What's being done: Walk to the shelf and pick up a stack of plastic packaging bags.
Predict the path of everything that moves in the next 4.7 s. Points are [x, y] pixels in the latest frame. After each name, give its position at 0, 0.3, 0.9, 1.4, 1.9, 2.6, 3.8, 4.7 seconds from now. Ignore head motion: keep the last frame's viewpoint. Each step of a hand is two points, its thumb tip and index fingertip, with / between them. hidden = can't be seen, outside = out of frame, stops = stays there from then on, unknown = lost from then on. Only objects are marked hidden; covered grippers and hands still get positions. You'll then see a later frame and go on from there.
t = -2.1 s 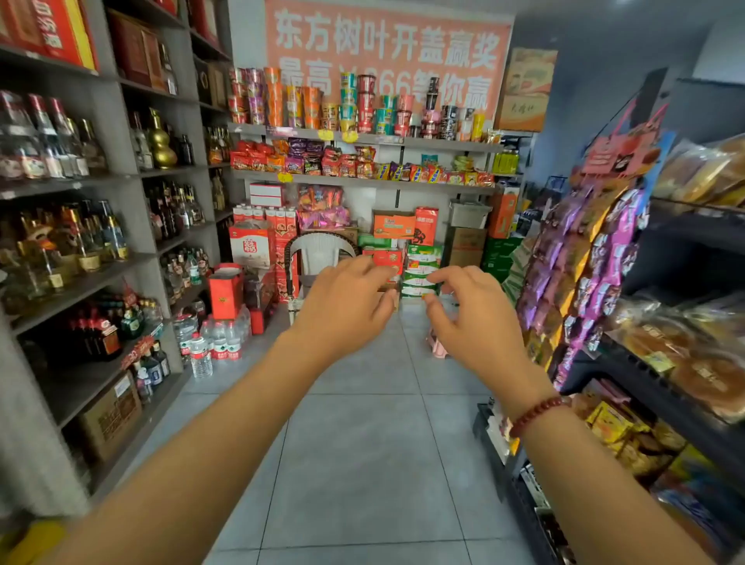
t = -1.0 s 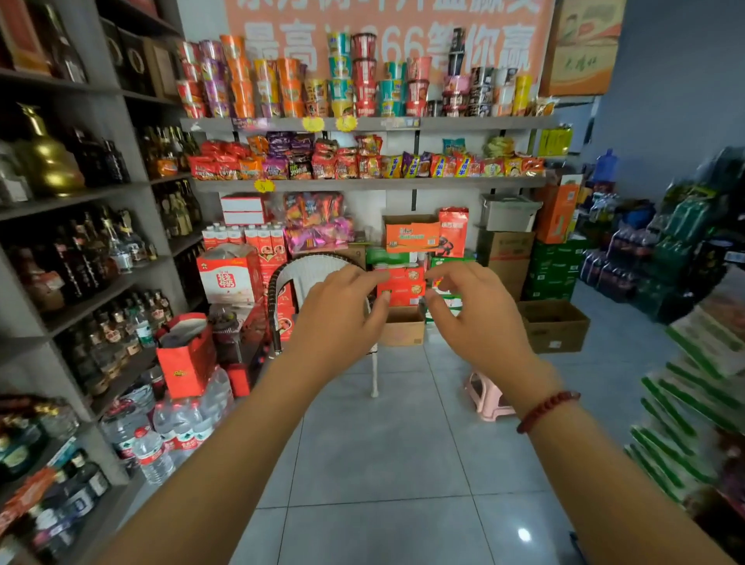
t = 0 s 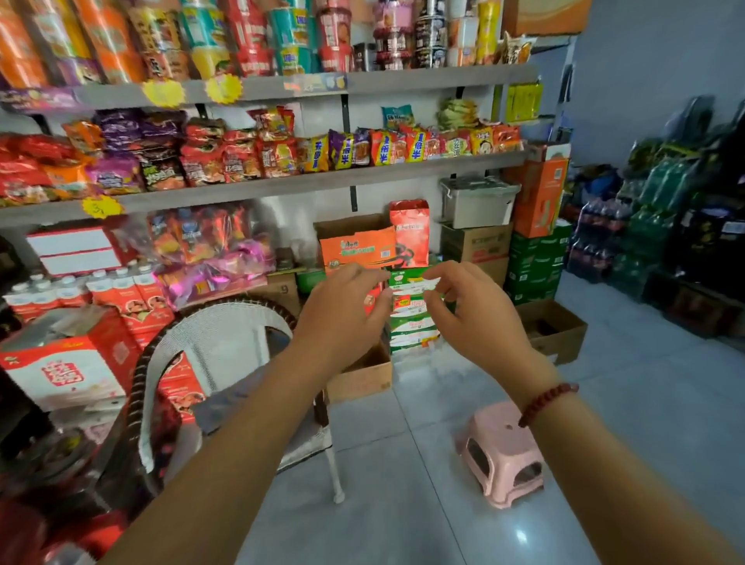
left hand: [391, 281]/[393, 263] [411, 216]/[410, 207] [412, 195]/[411, 192] [417, 180]/[418, 180] [442, 181]/[443, 181] [446, 191]/[447, 191] [436, 275]/[435, 278] [447, 341]/[443, 341]
right hand: [426, 281]/[422, 265] [437, 220]/[434, 211] [423, 199]/[421, 195] [429, 187]/[428, 183] [450, 183]/[449, 182] [454, 193]/[453, 192] [443, 279]/[440, 278] [450, 342]/[449, 338]

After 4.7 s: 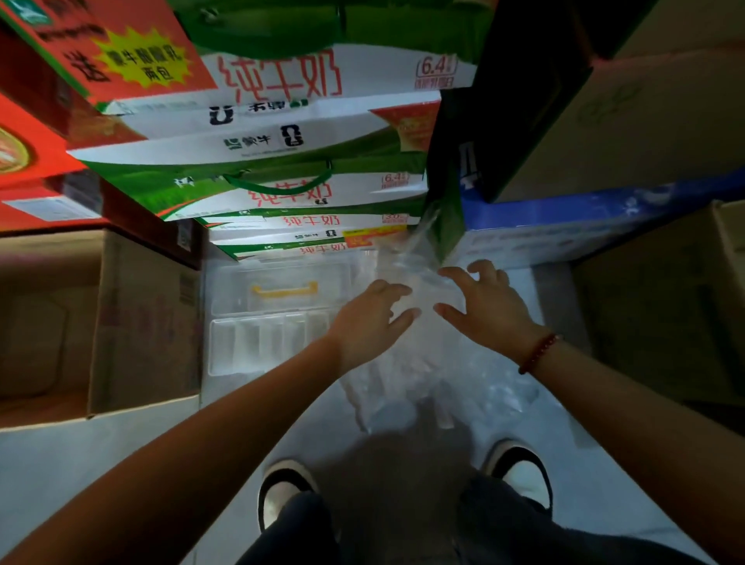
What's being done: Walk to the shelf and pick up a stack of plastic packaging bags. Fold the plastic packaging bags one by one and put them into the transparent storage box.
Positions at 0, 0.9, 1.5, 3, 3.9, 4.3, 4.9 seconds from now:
translucent plastic bag: [407, 338] [412, 308] [335, 338] [421, 390] [435, 372] [419, 356] [444, 384]
left hand: [418, 309]/[410, 288] [403, 235]/[374, 200] unknown
right hand: [436, 305]/[442, 268] [462, 242]/[466, 233] unknown

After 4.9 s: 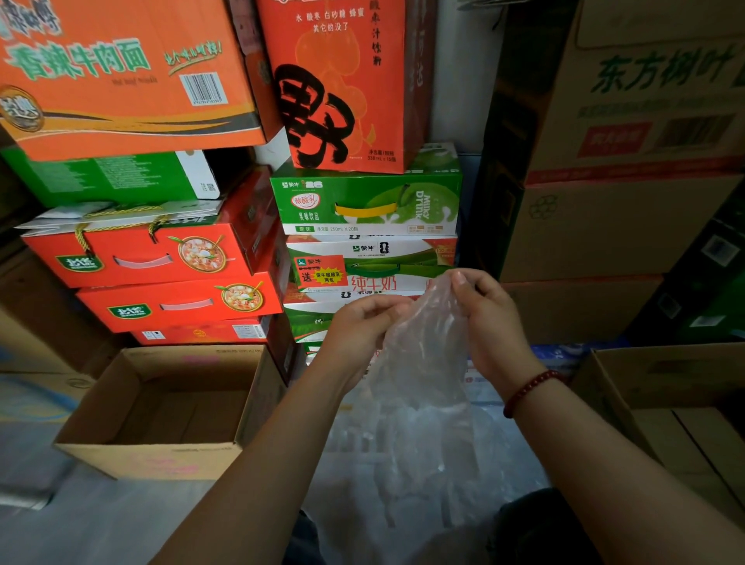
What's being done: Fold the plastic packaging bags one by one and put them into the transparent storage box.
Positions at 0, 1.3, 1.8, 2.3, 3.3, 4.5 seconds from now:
translucent plastic bag: [425, 361] [409, 312] [405, 349] [391, 346] [429, 321] [423, 315]
left hand: [406, 306]/[413, 302] [380, 293]/[369, 272] [353, 281]/[358, 296] [376, 279]/[382, 289] [354, 286]/[363, 280] [321, 295]/[325, 296]
right hand: [454, 275]/[442, 277] [471, 271]/[463, 283] [461, 278]/[455, 283] [425, 285]/[421, 272] [471, 265]/[465, 278] [510, 257]/[499, 269]

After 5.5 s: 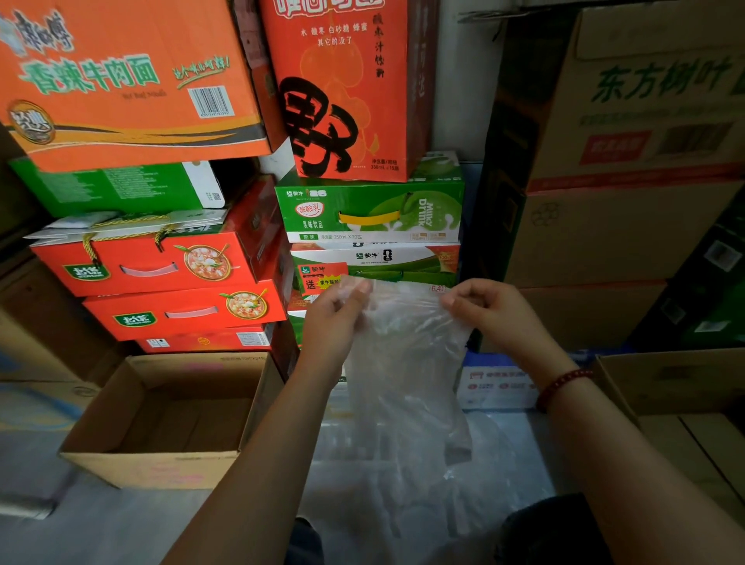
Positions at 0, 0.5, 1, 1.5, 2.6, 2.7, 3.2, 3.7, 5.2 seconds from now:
translucent plastic bag: [405, 373] [414, 374] [402, 350] [366, 342] [360, 326] [365, 333] [420, 383] [409, 374] [399, 349]
left hand: [362, 282]/[371, 302] [382, 288]/[370, 272] [378, 287]/[382, 292] [307, 271]/[325, 271] [276, 271]/[292, 289] [297, 268]/[309, 285] [405, 303]/[406, 312] [386, 304]/[383, 314] [359, 306]/[362, 288]
right hand: [442, 298]/[441, 303] [451, 285]/[446, 291] [432, 312]/[420, 302] [436, 345]/[438, 344] [466, 307]/[463, 296] [453, 313]/[447, 296] [422, 308]/[424, 317] [442, 292]/[435, 299] [456, 306]/[440, 294]

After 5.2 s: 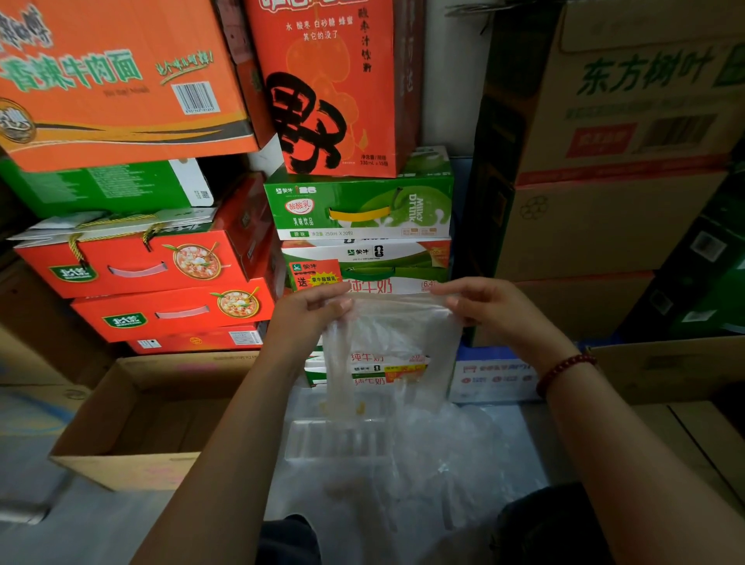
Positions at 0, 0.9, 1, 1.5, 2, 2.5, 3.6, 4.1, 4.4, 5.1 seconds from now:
translucent plastic bag: [390, 344] [395, 332] [395, 330] [400, 324] [405, 379] [390, 352] [424, 309] [409, 297] [415, 302] [420, 309]
left hand: [350, 302]/[352, 284] [332, 284]/[333, 312] [329, 280]/[333, 308] [327, 275]/[337, 298] [395, 340]/[396, 348] [372, 324]/[378, 334] [379, 303]/[393, 296] [348, 281]/[369, 294] [326, 264]/[366, 298] [363, 288]/[377, 306]
right hand: [446, 300]/[430, 288] [452, 281]/[445, 295] [456, 276]/[447, 290] [463, 267]/[457, 279] [430, 298]/[434, 306] [437, 301]/[440, 313] [414, 312]/[421, 318] [448, 291]/[439, 283] [459, 286]/[439, 277] [451, 278]/[439, 274]

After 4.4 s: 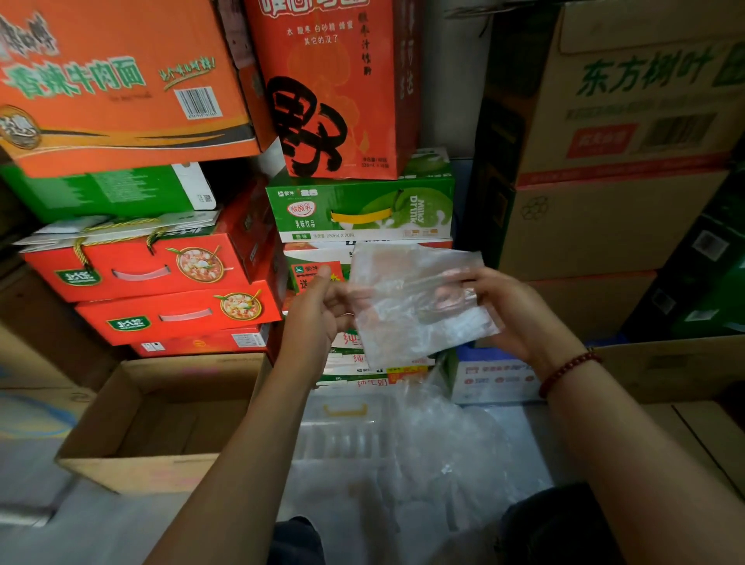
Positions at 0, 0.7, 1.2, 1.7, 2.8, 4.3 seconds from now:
translucent plastic bag: [417, 303] [421, 310] [398, 306] [404, 320] [401, 301] [396, 291]
left hand: [328, 266]/[368, 299] [365, 290]/[379, 307] [330, 271]/[352, 290] [374, 294]/[378, 284] [373, 306]/[370, 260] [375, 291]/[379, 320]
right hand: [461, 287]/[440, 278] [453, 279]/[441, 275] [453, 297]/[443, 306] [424, 303]/[440, 282] [437, 294]/[436, 256] [417, 294]/[421, 316]

